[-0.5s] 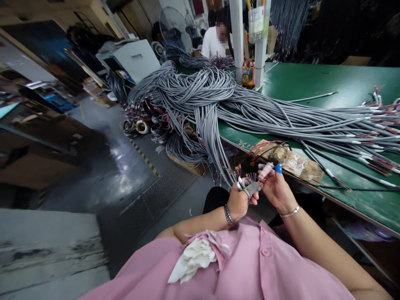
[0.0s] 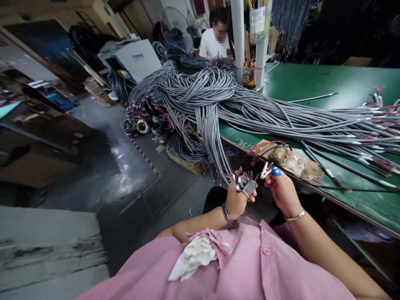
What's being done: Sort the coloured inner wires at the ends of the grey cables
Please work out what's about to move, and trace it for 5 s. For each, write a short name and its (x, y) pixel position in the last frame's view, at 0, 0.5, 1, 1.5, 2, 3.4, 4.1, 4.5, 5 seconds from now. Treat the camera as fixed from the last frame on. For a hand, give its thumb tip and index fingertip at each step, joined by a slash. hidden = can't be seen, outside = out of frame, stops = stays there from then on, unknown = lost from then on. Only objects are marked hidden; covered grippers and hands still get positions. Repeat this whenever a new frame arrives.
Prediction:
bunch of grey cables with coloured wire ends: (223, 167) (223, 167) (224, 168) (223, 169) (223, 168) (220, 173) (219, 186) (211, 174) (218, 175)
left hand: (255, 182)/(254, 189) (257, 182)/(255, 188) (257, 182)/(254, 187) (258, 183)/(256, 187) (255, 182)/(254, 188) (252, 191)/(257, 191) unknown
right hand: (274, 169)/(268, 174) (274, 166)/(267, 171) (274, 166)/(266, 169) (273, 166)/(266, 171) (276, 166)/(266, 171) (275, 183)/(274, 185) (261, 208)/(259, 205) (277, 195)/(276, 193) (254, 204)/(257, 202)

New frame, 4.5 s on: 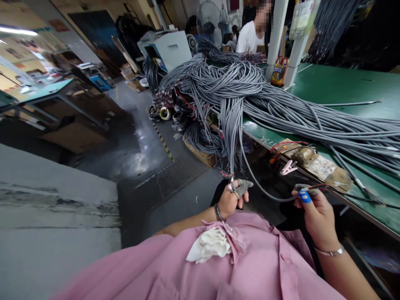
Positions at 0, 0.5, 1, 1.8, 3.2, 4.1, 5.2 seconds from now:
bunch of grey cables with coloured wire ends: (233, 163) (240, 164) (243, 162) stops
left hand: (247, 185)/(252, 186) (280, 196)/(275, 193) (278, 191)/(275, 196) (270, 181)/(269, 189) (273, 188)/(267, 196) (277, 196)/(271, 203) (271, 187)/(267, 195)
right hand: (299, 194)/(297, 192) (272, 198)/(275, 198) (278, 185)/(276, 188) (276, 187)/(275, 192) (279, 182)/(275, 185) (278, 180)/(279, 187) (287, 181)/(282, 187)

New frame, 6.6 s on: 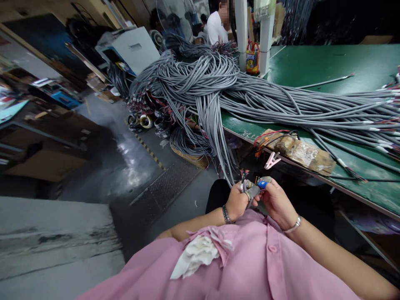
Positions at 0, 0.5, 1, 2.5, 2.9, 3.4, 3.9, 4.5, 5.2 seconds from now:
left hand: (259, 186)/(256, 194) (256, 183)/(253, 192) (254, 183)/(253, 191) (265, 180)/(260, 185) (265, 175)/(260, 182) (266, 177)/(261, 181) (264, 176)/(259, 183) stops
right hand: (260, 183)/(262, 186) (265, 180)/(262, 182) (261, 183)/(263, 187) (290, 155)/(271, 161) (283, 156)/(271, 161) (282, 154)/(270, 160) (279, 158)/(270, 163) (282, 155)/(270, 161) (280, 157)/(270, 163)

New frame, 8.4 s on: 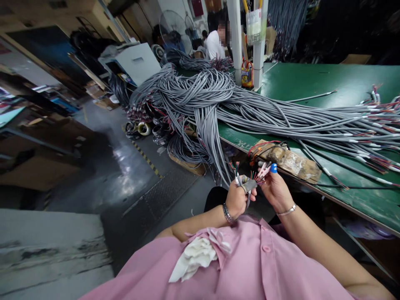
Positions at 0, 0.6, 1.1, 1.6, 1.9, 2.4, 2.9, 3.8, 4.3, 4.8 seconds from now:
left hand: (254, 181)/(252, 188) (253, 186)/(250, 192) (254, 192)/(250, 197) (251, 190)/(248, 194) (252, 190)/(250, 195) (254, 191)/(251, 199) (250, 188)/(248, 194) stops
right hand: (273, 165)/(264, 168) (277, 168)/(263, 172) (255, 190)/(256, 192) (263, 184)/(261, 184) (255, 188)/(256, 188) (258, 184)/(259, 186) (263, 182)/(260, 185) (255, 189)/(255, 189) (255, 189)/(256, 190) (266, 180)/(261, 184)

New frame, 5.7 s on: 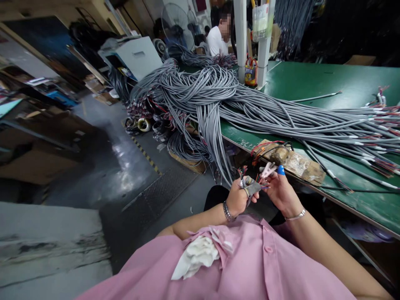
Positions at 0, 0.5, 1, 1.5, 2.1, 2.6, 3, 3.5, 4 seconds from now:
left hand: (260, 185)/(255, 190) (261, 195)/(255, 200) (259, 192)/(256, 196) (259, 182)/(255, 187) (259, 190)/(255, 193) (265, 201)/(259, 204) (258, 190)/(254, 196) (255, 189)/(253, 194) (252, 186)/(251, 190)
right hand: (279, 167)/(266, 172) (263, 188)/(262, 189) (276, 174)/(266, 181) (274, 166)/(266, 170) (274, 175)/(263, 184) (259, 190)/(256, 195) (263, 192)/(262, 192) (262, 192)/(262, 192) (260, 197)/(261, 199)

